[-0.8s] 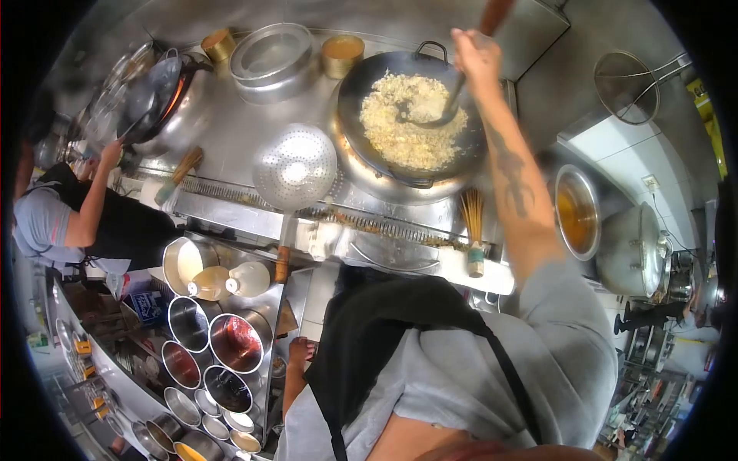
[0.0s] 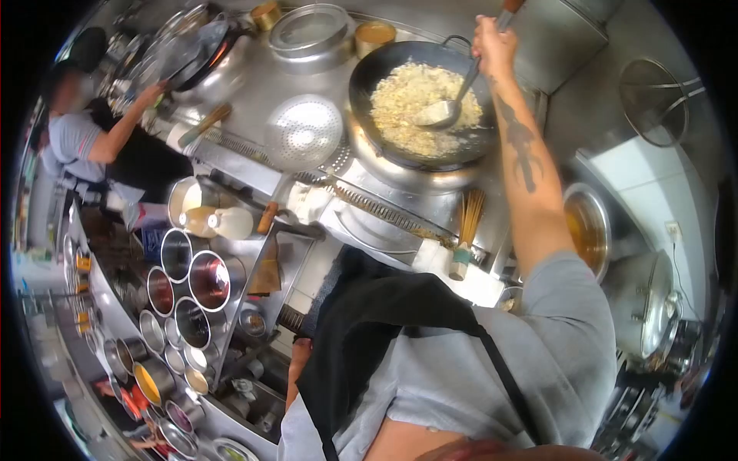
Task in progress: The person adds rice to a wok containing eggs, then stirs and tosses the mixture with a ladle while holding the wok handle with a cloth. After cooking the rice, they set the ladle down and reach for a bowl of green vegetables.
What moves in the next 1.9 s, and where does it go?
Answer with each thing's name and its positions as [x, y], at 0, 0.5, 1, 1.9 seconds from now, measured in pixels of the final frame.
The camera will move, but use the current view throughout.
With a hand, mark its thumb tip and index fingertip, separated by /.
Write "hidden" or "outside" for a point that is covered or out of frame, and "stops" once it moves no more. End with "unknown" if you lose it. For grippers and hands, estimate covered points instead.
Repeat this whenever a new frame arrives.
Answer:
metal ladle with wooden handle: [468, 80] [440, 77] [461, 119] [444, 160]
left hand: [307, 337]/[309, 342] [328, 367]/[332, 374] [258, 418]/[260, 412] outside
right hand: [483, 18]/[482, 28] [431, 22]/[433, 32] [468, 107]/[466, 107] [464, 160]/[453, 157]

